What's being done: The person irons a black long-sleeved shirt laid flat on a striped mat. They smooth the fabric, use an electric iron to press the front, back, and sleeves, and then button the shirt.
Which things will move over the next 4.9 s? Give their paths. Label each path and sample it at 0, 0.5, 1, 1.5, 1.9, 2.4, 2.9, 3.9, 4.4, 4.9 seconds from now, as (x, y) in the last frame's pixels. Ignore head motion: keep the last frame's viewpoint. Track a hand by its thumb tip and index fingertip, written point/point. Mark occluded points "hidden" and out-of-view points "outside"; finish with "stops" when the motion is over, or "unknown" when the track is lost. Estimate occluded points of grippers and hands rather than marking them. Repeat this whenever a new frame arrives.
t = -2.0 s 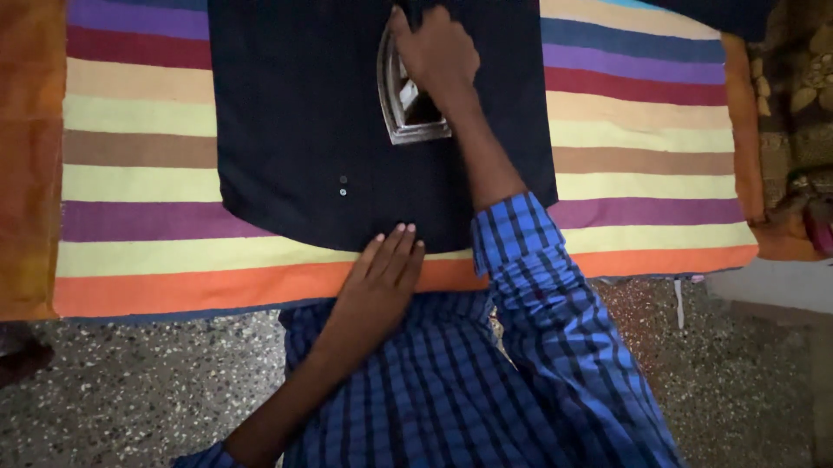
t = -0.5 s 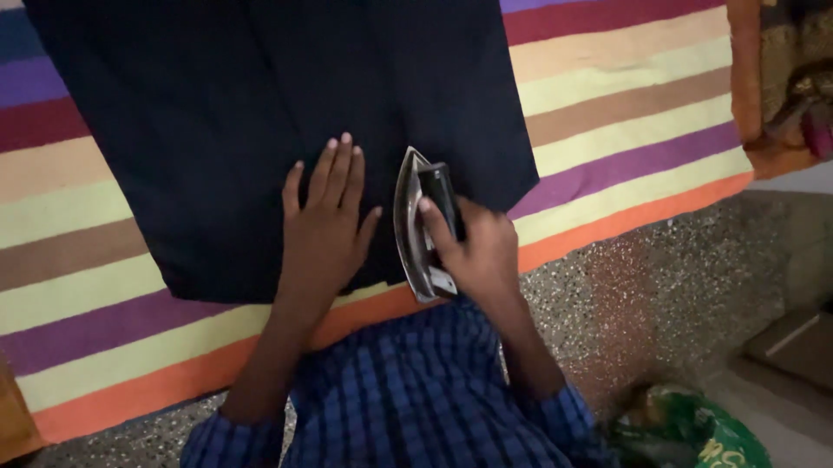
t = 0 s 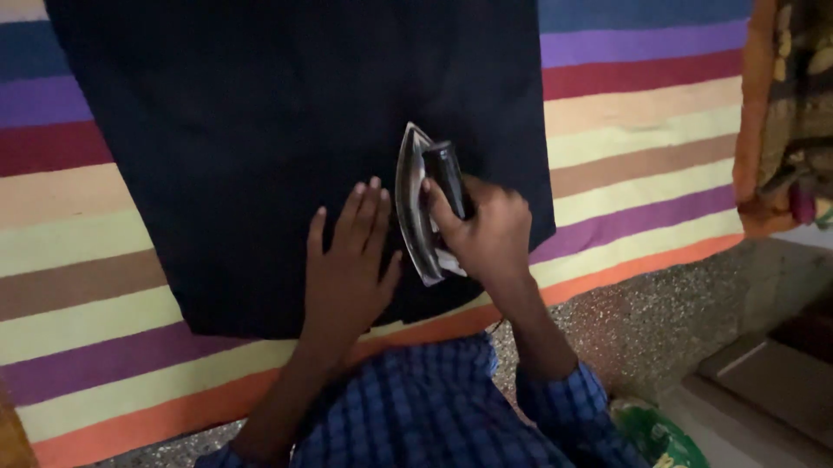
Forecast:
steel electric iron with black handle: (431, 207) (425, 85) (471, 209) (488, 248) (489, 139) (529, 288) (577, 249) (537, 118) (527, 188) (541, 180)
left hand: (399, 256)/(382, 194) (399, 255)/(386, 197) (409, 253)/(393, 195) (433, 247)/(418, 191) (434, 244)/(421, 187) (461, 222)/(468, 166) (466, 210)/(476, 150) (462, 206)/(465, 151) (486, 129)/(503, 66) (452, 111)/(447, 29)
right hand: (428, 182)/(446, 194) (419, 17)/(437, 41) (474, 189)/(494, 217) (489, 226)/(507, 243) (490, 98)/(500, 135) (542, 259)/(536, 278) (603, 228)/(589, 250) (564, 64)/(569, 74) (540, 155)/(539, 187) (552, 145)/(554, 169)

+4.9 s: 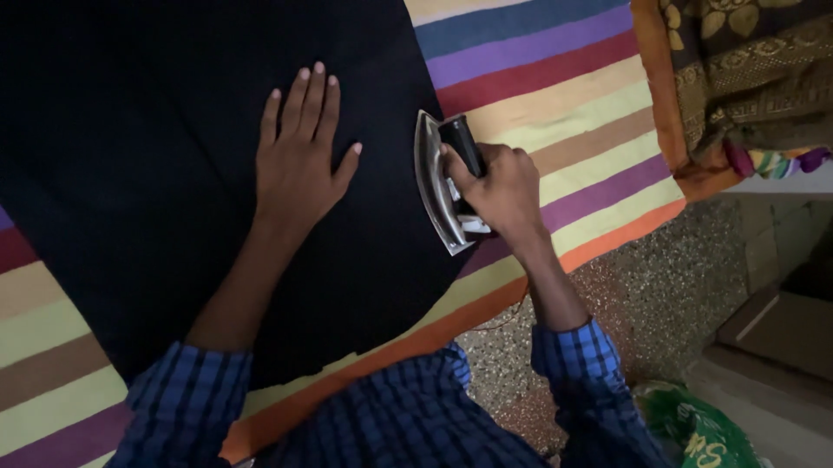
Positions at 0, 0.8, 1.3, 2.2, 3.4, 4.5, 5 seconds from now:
steel electric iron with black handle: (450, 183) (430, 152) (415, 103) (432, 145) outside outside outside
left hand: (358, 143)/(330, 80) (374, 45)/outside outside outside outside outside outside
right hand: (446, 150)/(461, 171) (423, 105)/(442, 135) (403, 55)/(431, 92) (427, 110)/(446, 138) outside outside outside

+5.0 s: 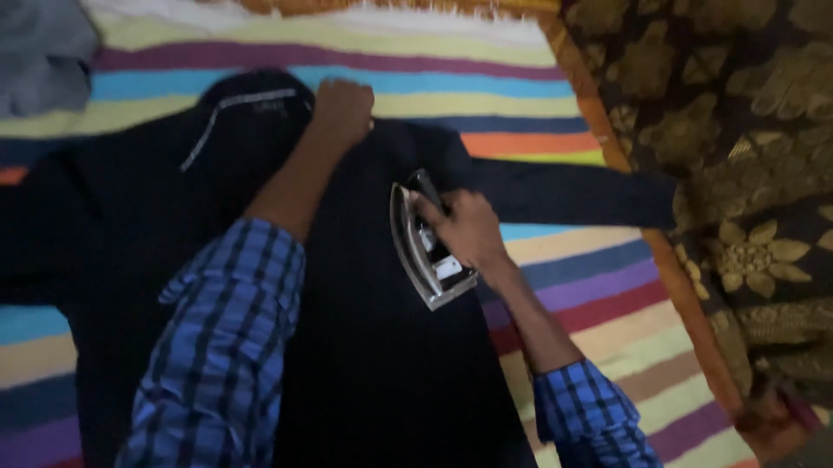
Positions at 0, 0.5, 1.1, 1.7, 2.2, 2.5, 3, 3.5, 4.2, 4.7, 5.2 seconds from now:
steel electric iron with black handle: (431, 242) (423, 219) (422, 199) (409, 188) (406, 182) (401, 184) (394, 197) (393, 245) (387, 302) (377, 247) (375, 247)
left hand: (368, 121)/(362, 106) (375, 122)/(366, 106) (365, 130)/(333, 87) (329, 160)/(311, 138) (348, 132)/(329, 118) (339, 161)/(316, 140) (323, 181)/(303, 178) (320, 182)/(299, 182) (320, 188)/(299, 199) (314, 181)/(306, 190) (288, 186)/(289, 199)
right hand: (415, 197)/(437, 224) (412, 170)/(435, 203) (405, 147)/(432, 174) (385, 148)/(426, 169) (380, 141)/(417, 156) (375, 133)/(409, 154) (375, 138)/(401, 160) (374, 187)/(402, 209) (355, 264)/(395, 275) (346, 219)/(390, 219) (345, 229)/(385, 220)

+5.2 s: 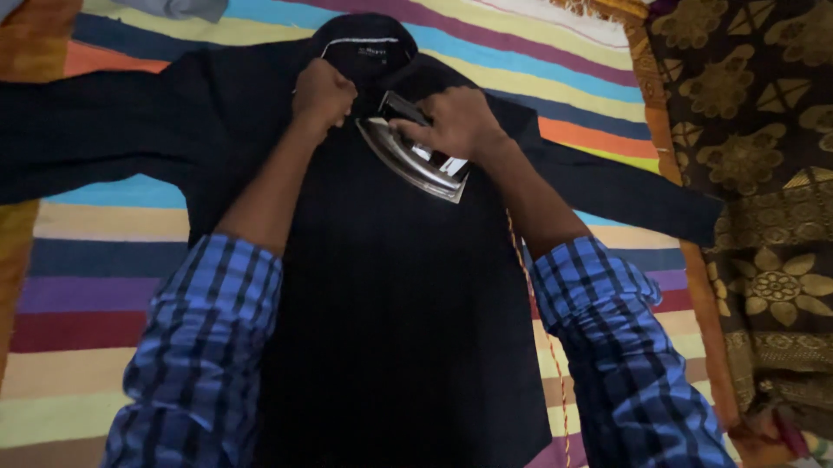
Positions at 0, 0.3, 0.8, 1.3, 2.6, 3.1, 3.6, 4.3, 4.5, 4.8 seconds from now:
steel electric iron with black handle: (418, 152) (422, 152) (419, 177) (420, 198) hidden hidden hidden outside outside outside
left hand: (351, 91)/(350, 103) (363, 156)/(364, 174) (393, 242)/(374, 256) (414, 317)/(398, 335) outside outside outside outside outside/(393, 455) (428, 371)/(428, 332)
right hand: (396, 126)/(430, 132) (401, 122)/(433, 130) (397, 165)/(433, 152) (390, 179)/(427, 178) unknown

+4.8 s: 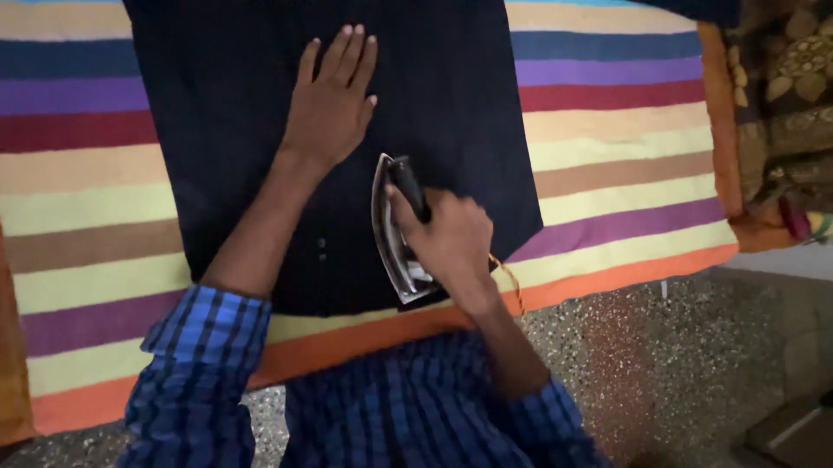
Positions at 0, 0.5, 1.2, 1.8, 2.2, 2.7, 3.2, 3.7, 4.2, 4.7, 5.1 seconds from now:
steel electric iron with black handle: (407, 231) (427, 127) outside (464, 34) outside outside (502, 171) (512, 24) (528, 190) (542, 188) (542, 140)
left hand: (374, 99)/(370, 40) (379, 71)/(364, 7) outside outside outside outside outside outside (469, 33)/outside (515, 30)/outside outside
right hand: (391, 190)/(418, 213) (428, 87)/(448, 117) outside outside/(487, 18) outside outside (504, 140)/(515, 177) outside/(539, 1) (540, 159)/(543, 187) (550, 158)/(561, 180) (545, 109)/(562, 140)

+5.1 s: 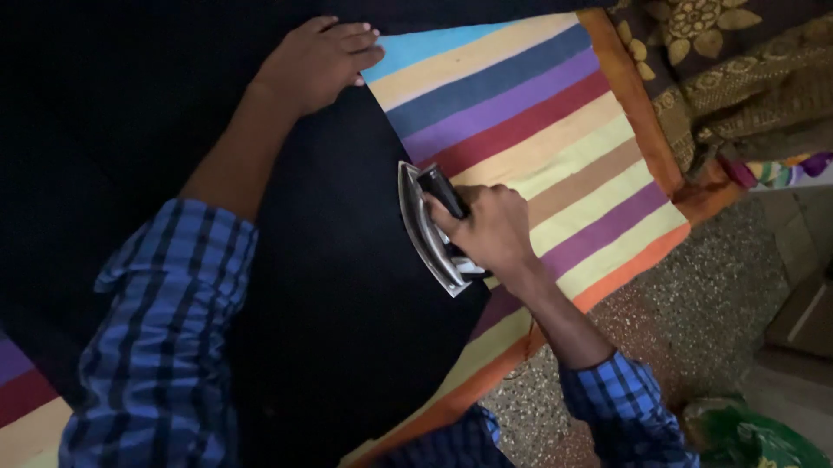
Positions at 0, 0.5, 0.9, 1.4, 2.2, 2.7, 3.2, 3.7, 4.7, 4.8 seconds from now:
steel electric iron with black handle: (439, 229) (404, 141) (384, 95) (402, 128) (460, 271) (441, 267) (378, 159) (449, 334) (379, 373) (414, 390)
left hand: (362, 80)/(381, 47) (336, 2)/outside (321, 104)/(304, 52) (318, 102)/(301, 56) (304, 154)/(289, 112) (340, 291)/(317, 249) (337, 299)/(308, 256) (352, 341)/(327, 301) outside outside
right hand: (427, 203)/(460, 218) (385, 100)/(421, 128) (358, 47)/(392, 83) (384, 83)/(414, 116) (450, 244)/(487, 258) (425, 233)/(461, 255) (352, 107)/(393, 127) (435, 309)/(450, 312) (358, 338)/(400, 334) (405, 353)/(434, 365)

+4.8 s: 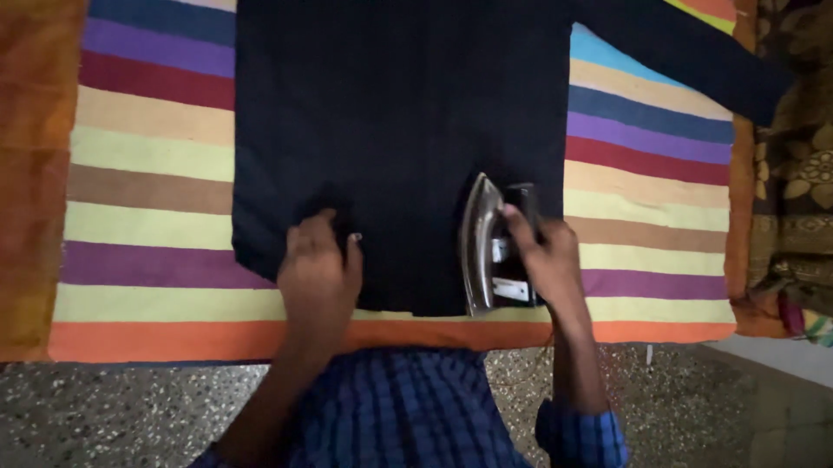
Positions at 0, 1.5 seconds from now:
steel electric iron with black handle: (497, 246) (668, 178)
left hand: (352, 236)/(331, 214) (385, 231)/(386, 224)
right hand: (510, 213)/(515, 245) (401, 222)/(419, 211)

